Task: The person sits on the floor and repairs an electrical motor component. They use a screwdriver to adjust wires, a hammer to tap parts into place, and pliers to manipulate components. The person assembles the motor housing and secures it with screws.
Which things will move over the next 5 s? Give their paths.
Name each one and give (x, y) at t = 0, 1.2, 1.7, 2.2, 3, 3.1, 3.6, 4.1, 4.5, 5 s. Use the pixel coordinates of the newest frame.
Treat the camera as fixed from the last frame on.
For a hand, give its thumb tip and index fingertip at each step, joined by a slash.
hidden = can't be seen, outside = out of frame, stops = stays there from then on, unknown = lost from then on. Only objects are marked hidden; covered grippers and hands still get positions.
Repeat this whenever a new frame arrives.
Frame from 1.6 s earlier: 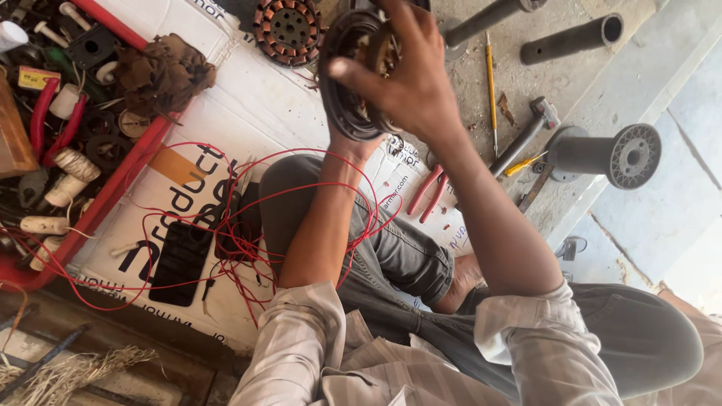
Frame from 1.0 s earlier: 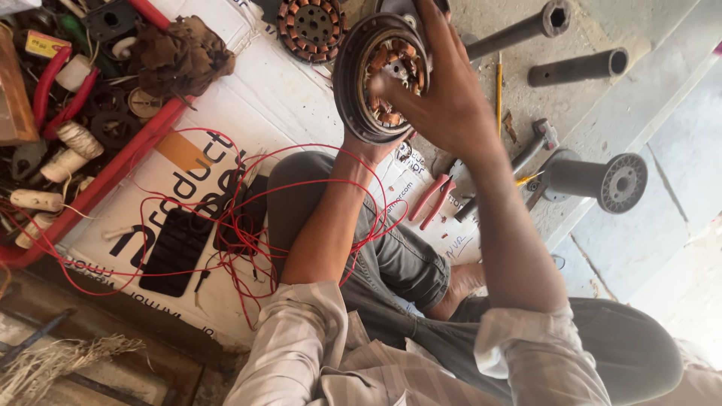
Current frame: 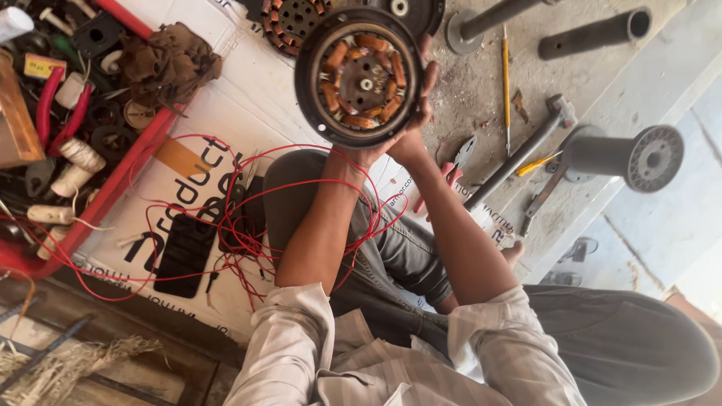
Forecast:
maroon motor housing with copper stator: (359, 78) (283, 68) (288, 60) (294, 59) (305, 56) (306, 57) (390, 90) (461, 144) (472, 152) (488, 179)
black motor cover with cream rim: (404, 11) (404, 11) (404, 11) (404, 11) (430, 24) (452, 29) (609, 214) (675, 230) (618, 208) (606, 196)
red-handled pliers: (451, 171) (451, 171) (455, 187) (513, 131) (534, 120) stops
left hand: (340, 63)/(400, 42) (281, 53)/(321, 15) (293, 53)/(328, 21) (294, 54)/(337, 20) (302, 43)/(347, 13) (303, 42)/(347, 12) (369, 78)/(415, 59) (442, 104)/(481, 112) (456, 116)/(479, 114) (474, 140)/(493, 143)
right hand: (361, 119)/(393, 71) (383, 113)/(395, 84) (441, 158)/(478, 141) (508, 107)/(536, 82) (432, 31)/(432, 28) (450, 39)/(436, 40) (569, 208)/(542, 172) (584, 203)/(562, 167) (568, 196)/(516, 164) (548, 184)/(514, 155)

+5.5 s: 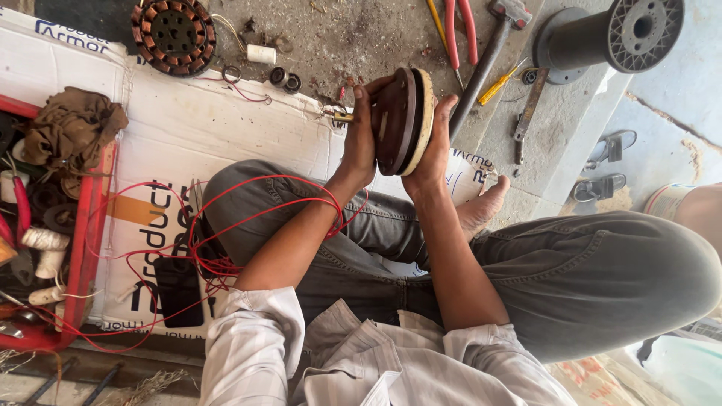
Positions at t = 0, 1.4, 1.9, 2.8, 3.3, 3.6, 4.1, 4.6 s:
maroon motor housing with copper stator: (395, 121) (398, 71) (408, 68) (387, 68) (392, 64) (392, 65) (398, 76) (389, 76)
black motor cover with cream rim: (420, 121) hidden outside outside outside outside hidden hidden
left hand: (356, 88)/(392, 77) (390, 39)/(380, 38) (409, 97)/(377, 32) (389, 46)/(363, 39) (358, 31)/(362, 24) (361, 30)/(360, 32) (367, 38)/(367, 41) (356, 42)/(347, 51)
right hand: (453, 100)/(409, 87) (457, 65)/(431, 59) (432, 91)/(451, 48) (439, 60)/(426, 50) (438, 88)/(437, 42) (440, 66)/(439, 38) (441, 61)/(437, 44) (427, 48)/(422, 38)

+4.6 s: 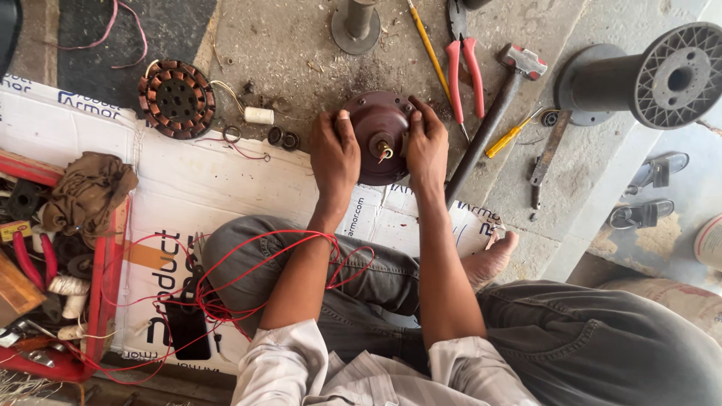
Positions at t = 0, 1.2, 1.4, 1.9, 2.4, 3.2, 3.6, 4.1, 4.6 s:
maroon motor housing with copper stator: (379, 138) (368, 150) (373, 150) (377, 150) (378, 148) (376, 151) (376, 145) (373, 159) (357, 157)
left hand: (342, 112)/(337, 116) (346, 101)/(338, 106) (348, 97)/(341, 103) (352, 112)/(349, 107) (349, 111)/(352, 99) (352, 110)/(350, 105) (351, 105)/(345, 108) (352, 102)/(344, 112) (340, 100)/(336, 106)
right hand: (416, 109)/(413, 96) (403, 108)/(411, 102) (411, 102)/(413, 95) (422, 113)/(423, 108) (422, 110)/(420, 108) (420, 113)/(416, 110) (419, 109)/(423, 103) (412, 102)/(425, 91) (362, 145)/(376, 142)

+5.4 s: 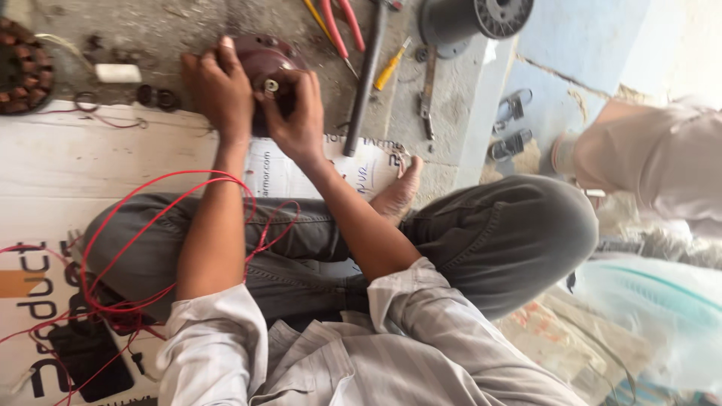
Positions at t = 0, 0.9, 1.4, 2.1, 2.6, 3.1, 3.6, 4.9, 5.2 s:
maroon motor housing with copper stator: (266, 81) (258, 84) (255, 76) (254, 81) (259, 105) (259, 87) stops
handful of small screws: hidden hidden hidden hidden hidden (99, 21) (161, 76) (202, 104) (195, 144)
small screw: hidden hidden hidden hidden hidden hidden hidden (202, 98) (241, 103)
left hand: (225, 40)/(220, 52) (218, 43)/(213, 54) (211, 33)/(209, 48) (216, 44)/(197, 44) (217, 50)/(188, 41) (103, 29)/(117, 13) (138, 58)/(143, 58) (111, 73)/(195, 49) (134, 77)/(226, 65)
right hand: (257, 92)/(274, 77) (264, 91)/(261, 78) (295, 58)/(286, 39) (59, 40)/(34, 38) (90, 28)/(67, 19) (114, 24)/(93, 16) unknown

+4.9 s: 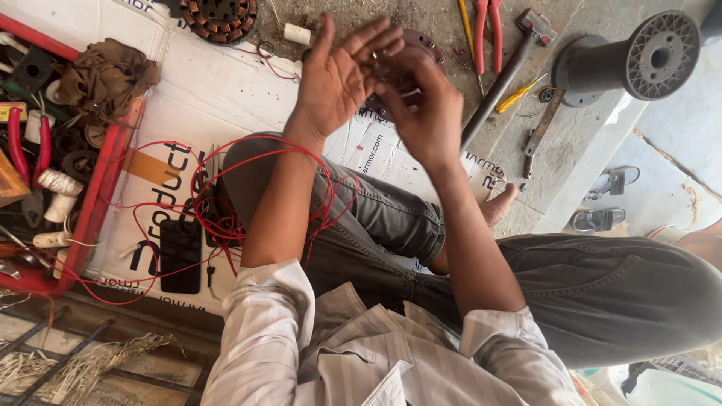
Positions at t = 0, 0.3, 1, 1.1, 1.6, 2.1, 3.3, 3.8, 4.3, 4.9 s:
maroon motor housing with copper stator: (413, 62) (413, 62) (413, 62) (413, 62) (413, 62) (408, 74) (392, 138) (395, 137) (392, 136) (373, 138)
handful of small screws: (370, 65) (346, 98) (316, 58) (315, 59) (330, 59) hidden hidden hidden hidden hidden
small screw: (380, 59) (398, 76) (427, 103) (427, 103) (420, 110) (426, 107) hidden hidden hidden hidden
left hand: (320, 16)/(386, 19) (333, 25)/(400, 41) (299, 31)/(311, 29) (302, 32)/(314, 27) (331, 41)/(335, 28) (426, 102)/(397, 18) (407, 149)/(368, 104) (410, 146)/(371, 105) (407, 147)/(370, 104) (390, 158)/(337, 106)
right hand: (389, 84)/(396, 67) (394, 81)/(380, 65) (428, 108)/(433, 109) (427, 108)/(431, 106) (423, 115)/(421, 108) (427, 115)/(430, 103) (424, 144)/(432, 148) (423, 141)/(431, 144) (420, 141)/(430, 146) (402, 139)/(411, 140)

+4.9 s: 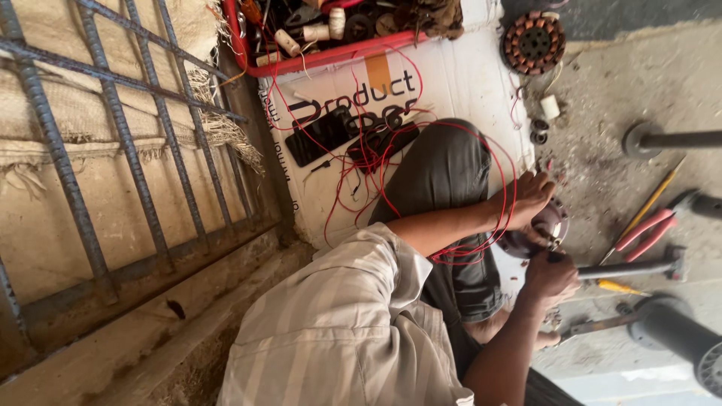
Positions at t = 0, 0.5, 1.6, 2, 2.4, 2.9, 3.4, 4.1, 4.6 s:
maroon motor housing with copper stator: (541, 226) (553, 223) (563, 244) (561, 245) (558, 244) (555, 243) (554, 239) (539, 230) (539, 230)
left hand: (541, 250)/(548, 184) (551, 239)/(550, 184) (557, 258)/(573, 207) (554, 258)/(574, 208) (551, 259)/(571, 208) (550, 260)/(567, 207) (547, 246)/(570, 202) (560, 195)/(587, 173) (533, 153)/(545, 142)
right hand: (552, 249)/(553, 256) (552, 242)/(562, 251) (566, 269)/(574, 270) (565, 269)/(572, 270) (565, 270)/(571, 272) (565, 268)/(569, 271) (573, 272)/(569, 279) (586, 196)/(587, 182) (569, 209)/(576, 205)

